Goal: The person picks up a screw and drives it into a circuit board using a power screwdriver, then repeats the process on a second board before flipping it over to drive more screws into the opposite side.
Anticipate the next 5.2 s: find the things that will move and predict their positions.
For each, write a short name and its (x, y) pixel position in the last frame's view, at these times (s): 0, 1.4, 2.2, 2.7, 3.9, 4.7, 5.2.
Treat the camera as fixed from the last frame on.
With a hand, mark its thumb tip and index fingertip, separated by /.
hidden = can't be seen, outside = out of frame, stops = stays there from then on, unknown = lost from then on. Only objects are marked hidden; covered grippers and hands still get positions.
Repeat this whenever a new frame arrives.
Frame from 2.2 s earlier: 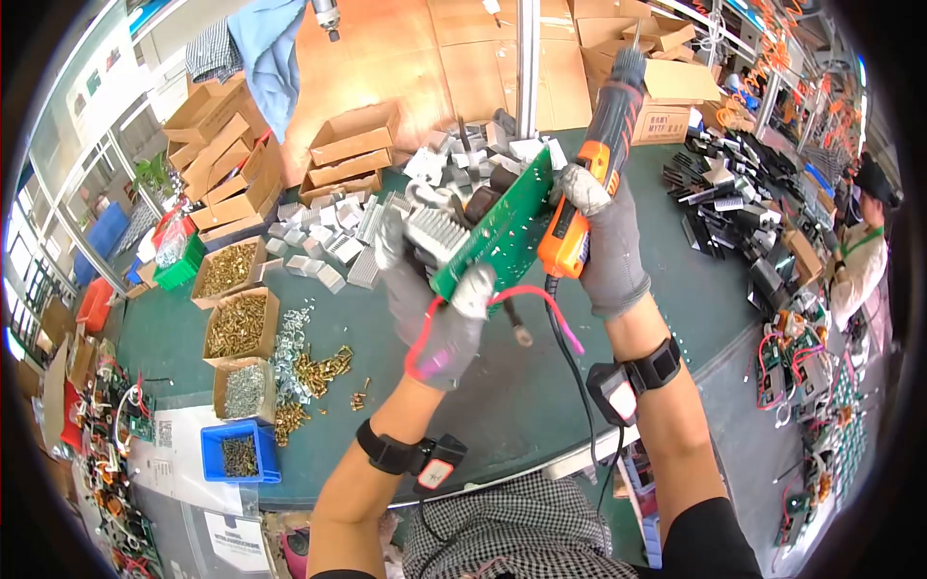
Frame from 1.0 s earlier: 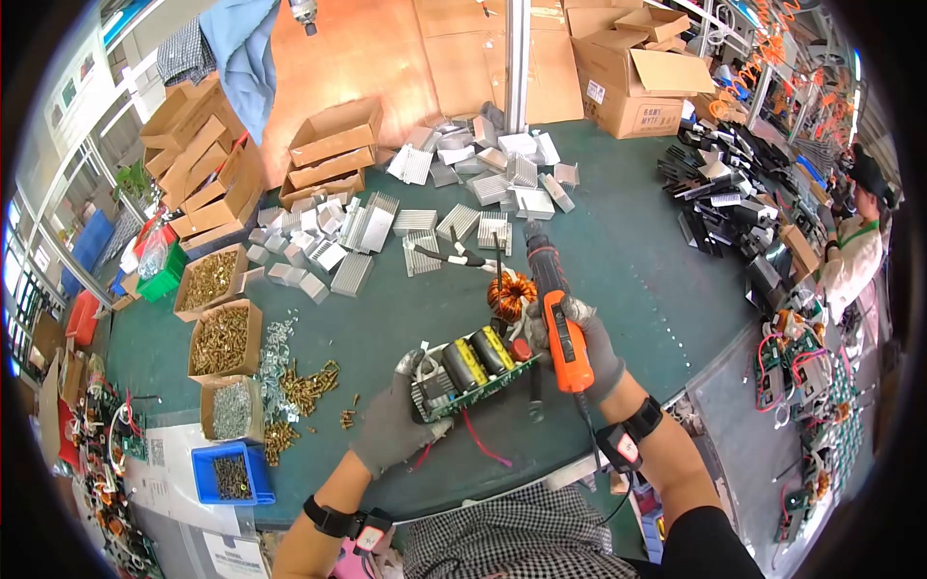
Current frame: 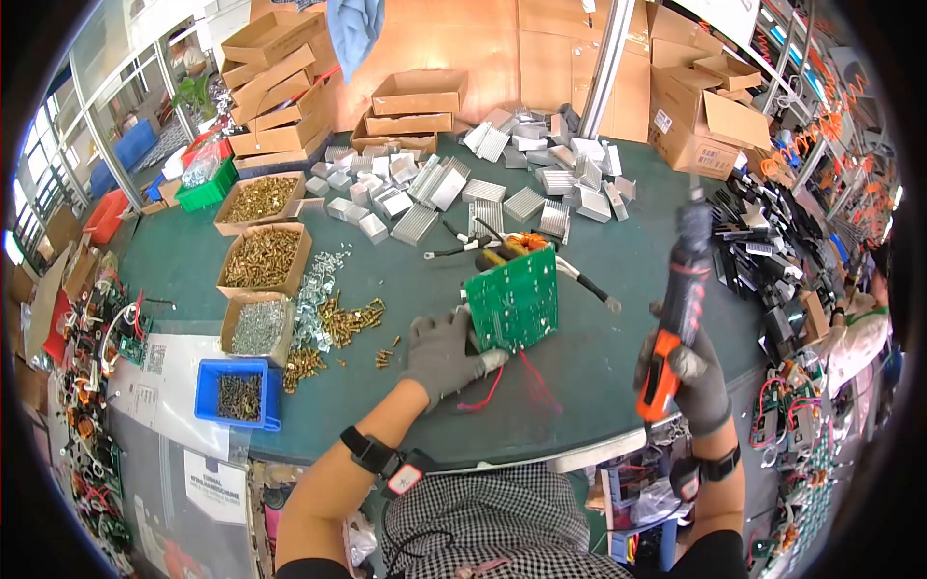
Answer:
orange and black power screwdriver: (679, 311) (615, 406) (555, 425) (534, 456) (520, 459) (518, 439) (556, 202)
small screw: hidden hidden hidden hidden (409, 359) (408, 327) (501, 28)
left hand: (501, 358)/(468, 312) (418, 315)/(403, 294) (251, 320)/(246, 313) (347, 310)/(355, 315) (410, 339)/(401, 360) (401, 327)/(416, 323) (259, 315)/(256, 296)
right hand: (675, 359)/(655, 310) (658, 455)/(598, 444) (600, 487)/(557, 458) (562, 528)/(543, 471) (541, 528)/(553, 465) (543, 513)/(531, 464) (544, 286)/(546, 243)

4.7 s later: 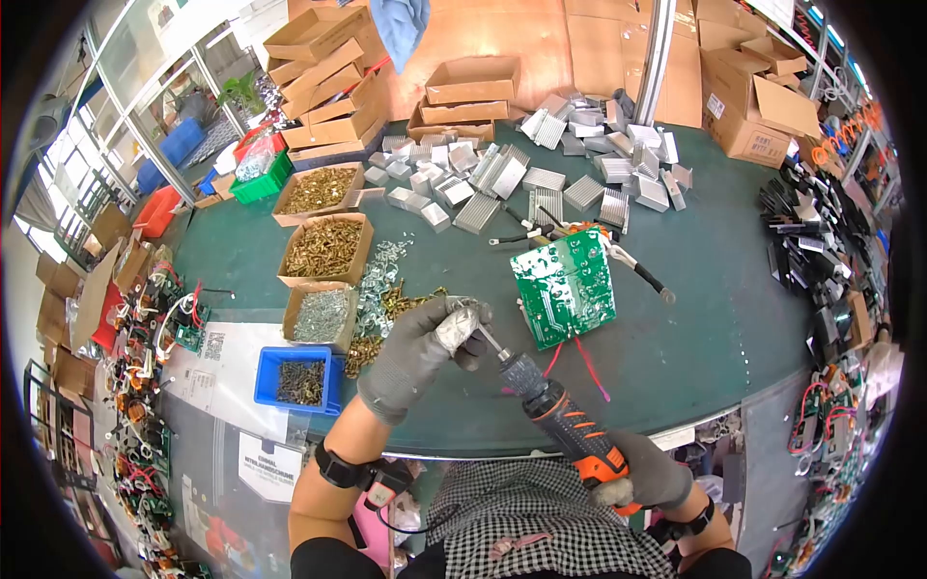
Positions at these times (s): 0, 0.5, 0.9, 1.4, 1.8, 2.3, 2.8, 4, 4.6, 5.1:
orange and black power screwdriver: (572, 430) (618, 199) (598, 176) (676, 240) (697, 258) (695, 259) (608, 227) (628, 457) (615, 456) (614, 454)
green circuit board with wires: (565, 288) (565, 288) (565, 304) (583, 302) (597, 301) (601, 307) (551, 331) (559, 301) stops
small aluminum heat sink: (436, 217) (436, 217) (446, 213) (460, 207) (473, 202) (595, 280) hidden hidden hidden hidden
small screw: (474, 320) (555, 22) (548, 26) (687, 50) (728, 75) (723, 76) (567, 37) (576, 336) (562, 339) (562, 338)
left hand: (469, 321)/(482, 316) (322, 305)/(319, 287) (468, 225)/(459, 210) (452, 212)/(426, 197) (481, 205)/(468, 183) (595, 259)/(589, 266) (543, 290)/(546, 293) (538, 287)/(545, 291) (541, 290)/(546, 303) (535, 287)/(544, 308)
right hand: (588, 504)/(582, 455) (607, 283)/(608, 239) (581, 250)/(591, 212) (646, 320)/(651, 265) (661, 331)/(667, 278) (656, 329)/(670, 270) (587, 314)/(614, 263) (631, 515)/(625, 487) (622, 508)/(607, 487) (623, 502)/(605, 487)

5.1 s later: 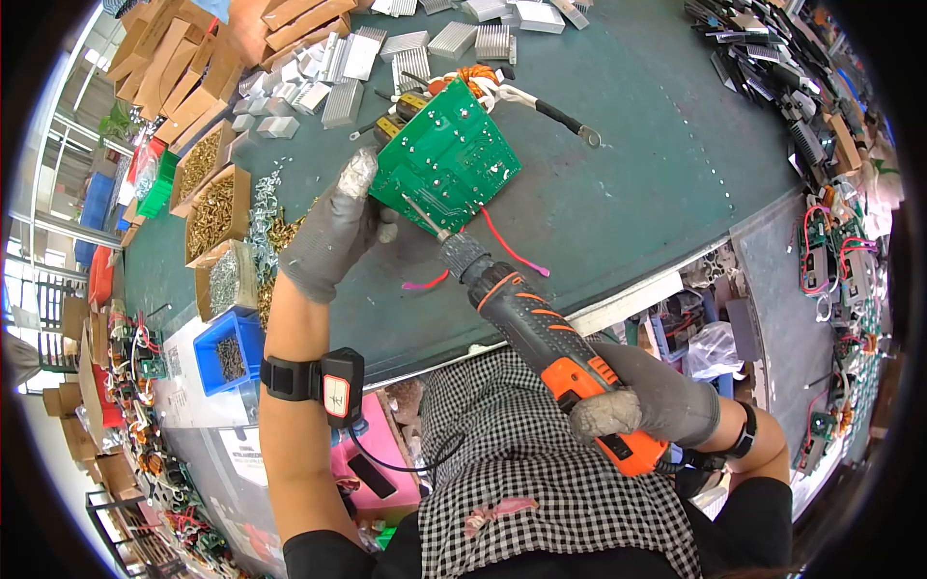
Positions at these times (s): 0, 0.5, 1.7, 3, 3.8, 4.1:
orange and black power screwdriver: (546, 342) (547, 349) (555, 340) (562, 330) (564, 321) (584, 319)
left hand: (357, 148)/(402, 172) (361, 153)/(403, 178) (397, 189)/(398, 199) (368, 164)/(397, 158) (360, 167)/(389, 168) (287, 212)/(303, 204)
right hand: (569, 421)/(554, 388) (569, 430)/(556, 401) (590, 406)/(570, 389) (583, 407)/(568, 373) (589, 398)/(574, 363) (620, 397)/(601, 358)

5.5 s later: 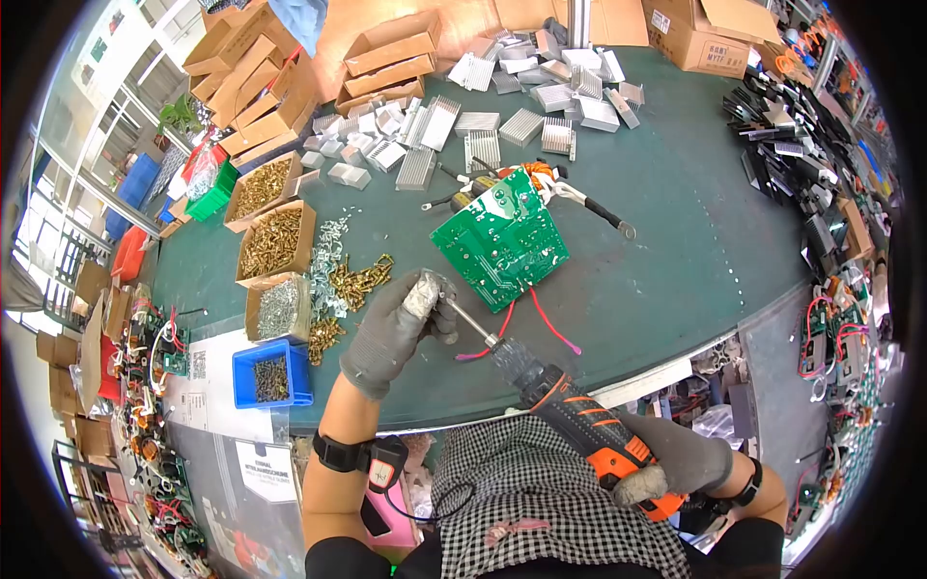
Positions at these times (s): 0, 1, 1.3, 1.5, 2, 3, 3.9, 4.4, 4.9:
orange and black power screwdriver: (587, 424) (597, 403) (595, 408) (591, 411) (583, 408) (599, 412) (767, 296) (728, 247) (691, 217)
small screw: (446, 298) (484, 265) (489, 272) (483, 277) (478, 278) hidden hidden hidden hidden
left hand: (431, 283)/(446, 301) (496, 274)/(450, 228) (494, 281)/(451, 238) (496, 284)/(449, 238) (499, 287)/(451, 243) (486, 280)/(434, 225) (523, 368)/(514, 315) (523, 355)/(520, 327) (518, 355)/(516, 328)
right hand: (609, 505)/(594, 454) (606, 478)/(602, 435) (604, 479)/(601, 439) (598, 482)/(596, 441) (587, 475)/(587, 446) (625, 475)/(603, 451) (768, 344)/(762, 176) (750, 244)/(721, 102) (709, 252)/(720, 85)

